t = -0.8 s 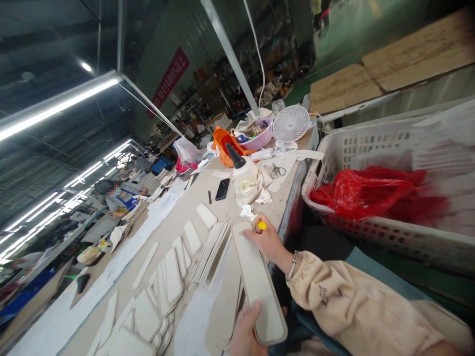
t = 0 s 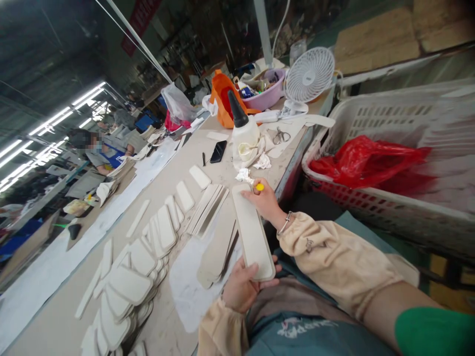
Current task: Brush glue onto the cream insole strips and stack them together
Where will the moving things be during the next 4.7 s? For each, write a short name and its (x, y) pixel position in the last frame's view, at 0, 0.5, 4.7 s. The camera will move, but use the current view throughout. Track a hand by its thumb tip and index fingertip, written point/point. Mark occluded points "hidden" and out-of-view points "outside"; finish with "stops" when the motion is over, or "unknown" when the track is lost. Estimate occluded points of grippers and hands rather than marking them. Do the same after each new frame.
cream insole strip with beige backing: (252, 232) (252, 238) (155, 229)
left hand: (256, 259)/(264, 249) (260, 266)/(265, 257) (155, 234)/(152, 231)

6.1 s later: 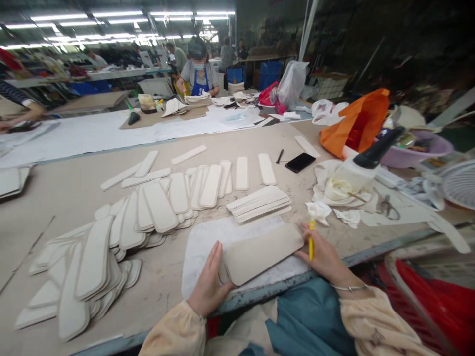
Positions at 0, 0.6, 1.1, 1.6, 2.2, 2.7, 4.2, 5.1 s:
yellow-handled glue brush: (311, 242) (317, 246) (263, 250) (289, 238) (263, 255) (303, 243) (274, 253) (284, 250)
stack of beige insole strips: (263, 254) (263, 246) stops
left hand: (230, 282)/(221, 246) (238, 268)/(229, 237) stops
right hand: (296, 251)/(301, 241) (303, 249)/(307, 243) (264, 243)/(255, 252) (282, 231)/(280, 238) (258, 248)/(256, 257) (297, 237)/(295, 246) (265, 246)/(262, 254) (275, 244)/(272, 252)

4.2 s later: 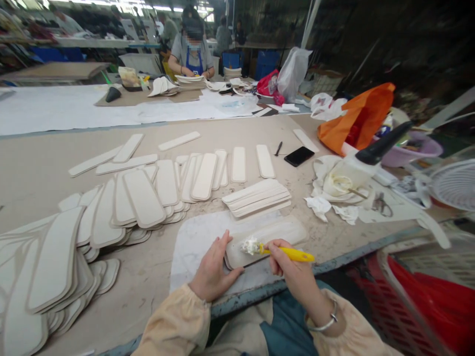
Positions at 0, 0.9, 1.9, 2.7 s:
yellow-handled glue brush: (278, 251) (288, 248) (293, 246) (323, 248)
right hand: (268, 244)/(264, 252) (279, 242)/(275, 250) (287, 239)/(283, 247) (315, 243)/(304, 239)

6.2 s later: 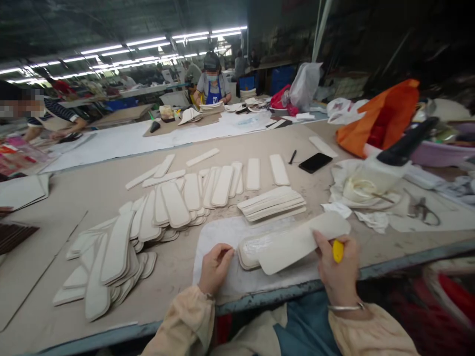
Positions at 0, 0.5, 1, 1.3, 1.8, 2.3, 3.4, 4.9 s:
yellow-handled glue brush: hidden (324, 236) (334, 239) (328, 240) (327, 240) (323, 241) (325, 237) (319, 236)
cream insole strip: hidden (289, 232) (287, 234) (283, 237) (282, 239) (280, 240) stops
left hand: (233, 252)/(233, 251) (242, 257)/(239, 243) (250, 241)/(253, 243) (249, 239)/(250, 238) (239, 253)/(238, 242) (238, 260)/(248, 254) (239, 258)/(248, 254) unknown

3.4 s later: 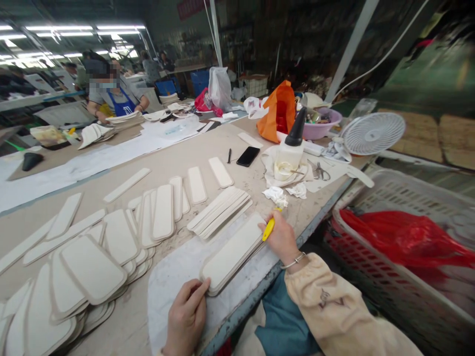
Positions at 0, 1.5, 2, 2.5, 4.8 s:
yellow-handled glue brush: (271, 224) (267, 226) (269, 228) (289, 223) (274, 227)
cream insole strip: (234, 253) (236, 249) (239, 251) (244, 266) (263, 264)
right hand: (264, 224)/(267, 221) (261, 230)/(263, 223) (267, 227)/(263, 222) (271, 220)/(282, 220) (259, 230)/(269, 226)

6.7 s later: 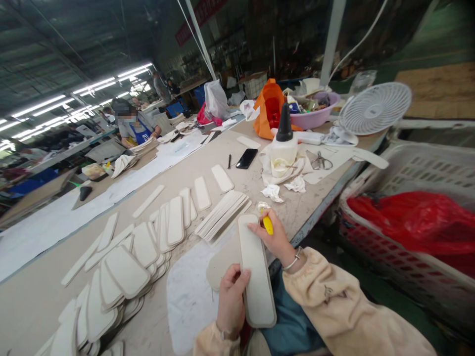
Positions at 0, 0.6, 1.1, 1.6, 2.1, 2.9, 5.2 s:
yellow-handled glue brush: (266, 221) (268, 218) (270, 219) (269, 220) (271, 218) (268, 221) (280, 158)
cream insole strip: (256, 271) (256, 265) (255, 263) (255, 264) (256, 272) (257, 275) (165, 232)
left hand: (249, 270)/(249, 273) (246, 270)/(252, 270) (261, 306)/(258, 280) (258, 315)/(258, 288) (258, 318)/(260, 295) (250, 280)/(255, 273) unknown
right hand: (250, 226)/(263, 221) (252, 224)/(264, 220) (253, 222)/(266, 219) (253, 223)/(265, 219) (255, 221)/(267, 217) (254, 223)/(264, 221) (275, 161)/(280, 165)

